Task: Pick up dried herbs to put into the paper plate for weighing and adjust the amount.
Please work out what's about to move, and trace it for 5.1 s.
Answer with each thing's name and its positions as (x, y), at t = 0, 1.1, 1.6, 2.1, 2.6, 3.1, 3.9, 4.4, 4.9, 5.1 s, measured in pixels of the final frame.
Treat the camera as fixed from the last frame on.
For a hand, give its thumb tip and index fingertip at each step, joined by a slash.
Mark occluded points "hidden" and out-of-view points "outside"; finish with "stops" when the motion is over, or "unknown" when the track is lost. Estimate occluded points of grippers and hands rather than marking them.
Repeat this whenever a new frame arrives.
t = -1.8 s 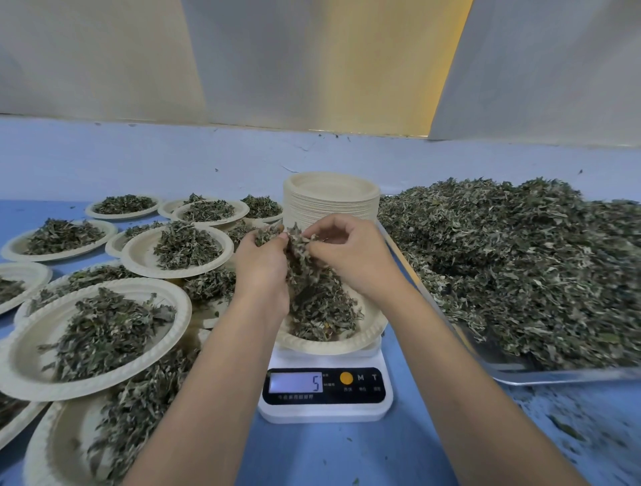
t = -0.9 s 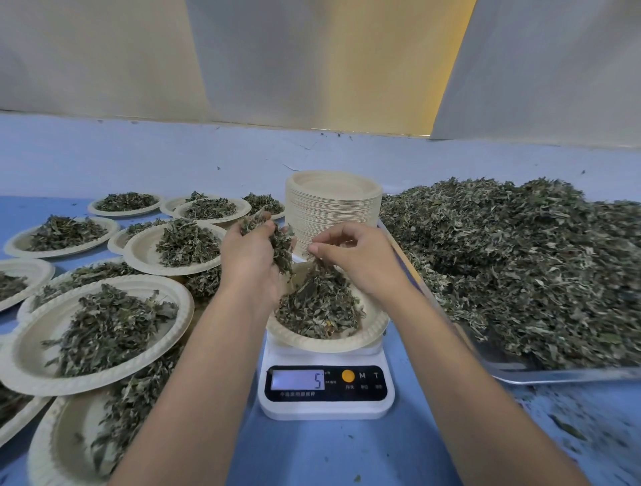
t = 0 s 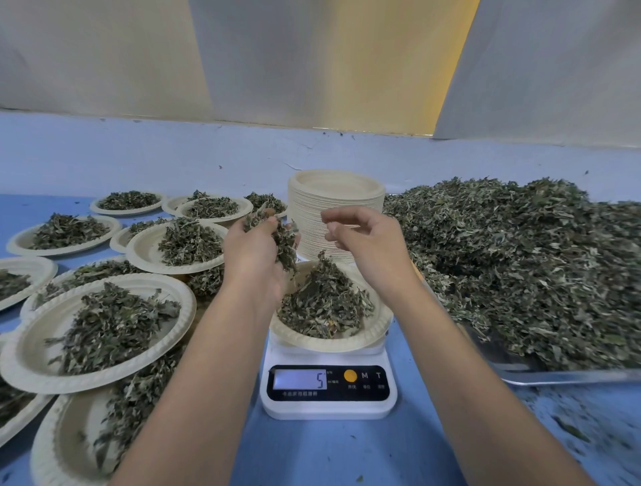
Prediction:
handful of dried herbs: (274, 235) (283, 233) (279, 231) (279, 231) (289, 223) (283, 229) (293, 223) (285, 232) (294, 223) (296, 221)
left hand: (273, 221)/(274, 207) (283, 222)/(285, 210) (276, 219)/(278, 206) (278, 219)/(280, 207) (298, 219)/(283, 212) (277, 216)/(276, 210) (295, 214)/(293, 209) (275, 218)/(281, 214) (295, 215)/(291, 211) (300, 215)/(294, 209)
right hand: (331, 227)/(323, 214) (333, 233)/(322, 220) (321, 239)/(317, 225) (316, 231)/(314, 218) (295, 244)/(303, 228) (327, 228)/(321, 226) (307, 242)/(301, 217) (340, 224)/(323, 221) (299, 243)/(303, 216) (300, 240)/(306, 220)

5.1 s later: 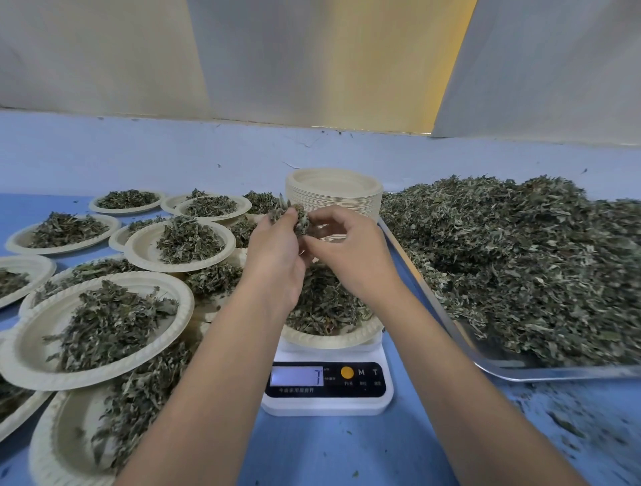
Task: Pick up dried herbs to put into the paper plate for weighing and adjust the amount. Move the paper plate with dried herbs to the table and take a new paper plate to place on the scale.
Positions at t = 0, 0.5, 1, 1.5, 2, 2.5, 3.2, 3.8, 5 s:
paper plate filled with dried herbs: (329, 303) (329, 303) (329, 303) (329, 303) (329, 303) (329, 303) (301, 269) (161, 185) hidden
handful of dried herbs: (293, 218) (297, 222) (424, 236) (467, 286) hidden hidden hidden hidden hidden
left hand: (297, 212)/(292, 207) (295, 218)/(289, 212) (415, 233)/(413, 230) (480, 264)/(496, 258) (440, 240)/(450, 238) (274, 230)/(291, 211) (239, 247)/(244, 231) (121, 193)/(115, 200) unknown
right hand: (297, 238)/(303, 217) (300, 237)/(307, 224) (442, 209)/(432, 243) (481, 243)/(470, 242) (446, 243)/(439, 227) (383, 249)/(372, 244) (353, 251)/(348, 220) (228, 175)/(223, 152) (214, 173)/(203, 159)

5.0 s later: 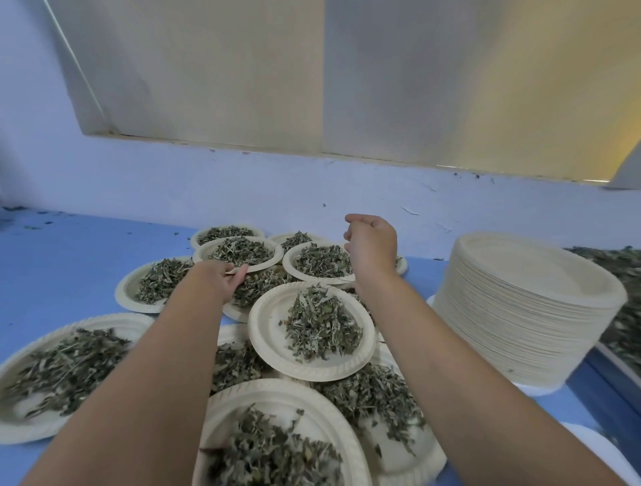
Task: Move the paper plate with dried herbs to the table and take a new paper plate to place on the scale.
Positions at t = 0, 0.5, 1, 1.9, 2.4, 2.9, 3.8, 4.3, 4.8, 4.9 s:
new paper plate: (538, 268) (538, 268) (538, 268) (548, 269) (577, 290) (632, 446) outside stops
right hand: (356, 234)/(344, 216) (385, 223)/(366, 216) (397, 246)/(383, 235) (558, 292)/(522, 282) (581, 352)/(551, 324) outside outside outside (633, 381)/(604, 350) (627, 384)/(598, 360)

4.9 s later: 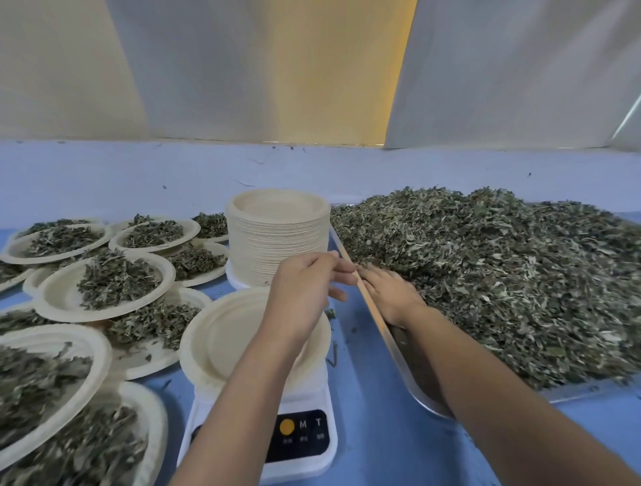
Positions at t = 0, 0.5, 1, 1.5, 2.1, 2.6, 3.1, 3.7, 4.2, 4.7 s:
clump of dried herbs: hidden (384, 273) (272, 281) (264, 325) (272, 330) stops
small bunch of dried herbs: hidden hidden hidden hidden hidden hidden hidden hidden (398, 262) (377, 248)
left hand: (332, 250)/(356, 269) (310, 244)/(334, 258) (195, 228)/(228, 232) (191, 234)/(222, 236) (279, 237)/(306, 243) (323, 224)/(349, 232) (289, 246)/(316, 252) (273, 246)/(303, 252) (252, 242)/(280, 247) (225, 241)/(255, 239)
right hand: (361, 278)/(356, 269) (390, 247)/(385, 252) (253, 243)/(245, 251) (235, 275)/(231, 294) (367, 245)/(361, 223) (405, 266)/(390, 235) (372, 265)/(383, 278) (403, 268)/(391, 258) (400, 256)/(395, 245) (378, 237)/(378, 226)

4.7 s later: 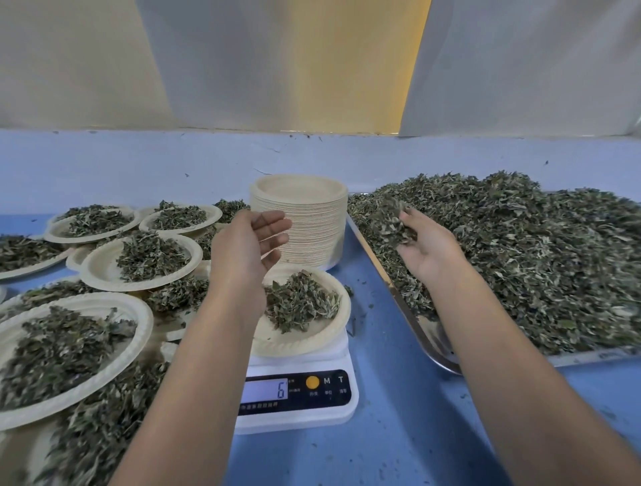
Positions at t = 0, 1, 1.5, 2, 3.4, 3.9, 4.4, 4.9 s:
small bunch of dried herbs: (394, 228) (274, 241) (267, 246) (258, 232) (245, 230) (250, 231) (381, 231) (441, 279)
left hand: (255, 217)/(283, 215) (265, 230)/(268, 219) (251, 228)/(256, 219) (248, 215)/(254, 207) (236, 218)/(245, 208) (242, 219)/(249, 210) (373, 227)/(384, 214) (442, 247)/(443, 243)
right hand: (395, 218)/(395, 208) (264, 247)/(250, 220) (281, 240)/(273, 227) (298, 233)/(278, 218) (273, 229)/(270, 230) (277, 231)/(269, 232) (384, 210)/(366, 215) (436, 250)/(434, 252)

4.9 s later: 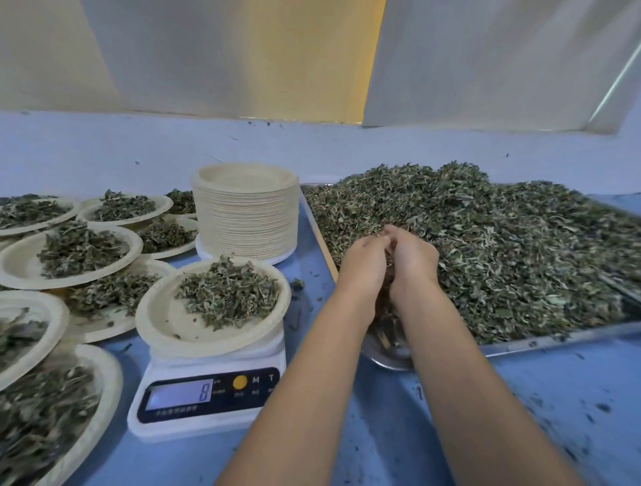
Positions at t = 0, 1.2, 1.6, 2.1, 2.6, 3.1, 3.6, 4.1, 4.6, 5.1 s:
pinch of dried herbs: hidden hidden (225, 275) (223, 245) (198, 221) (193, 245) (253, 225) (378, 257) hidden hidden
left hand: (386, 238)/(389, 233) (235, 207)/(248, 191) (169, 219)/(189, 205) (162, 219)/(182, 207) (178, 207)/(216, 206) (182, 222)/(192, 221) (248, 206)/(254, 204) (367, 232)/(380, 241) (362, 242)/(374, 224) (176, 226)/(195, 197)
right hand: (383, 241)/(384, 243) (268, 242)/(264, 234) (194, 291)/(229, 256) (220, 239)/(215, 235) (202, 214)/(189, 205) (205, 214)/(180, 207) (279, 202)/(264, 196) (393, 211)/(382, 215) (369, 222)/(358, 227) (292, 225)/(294, 235)

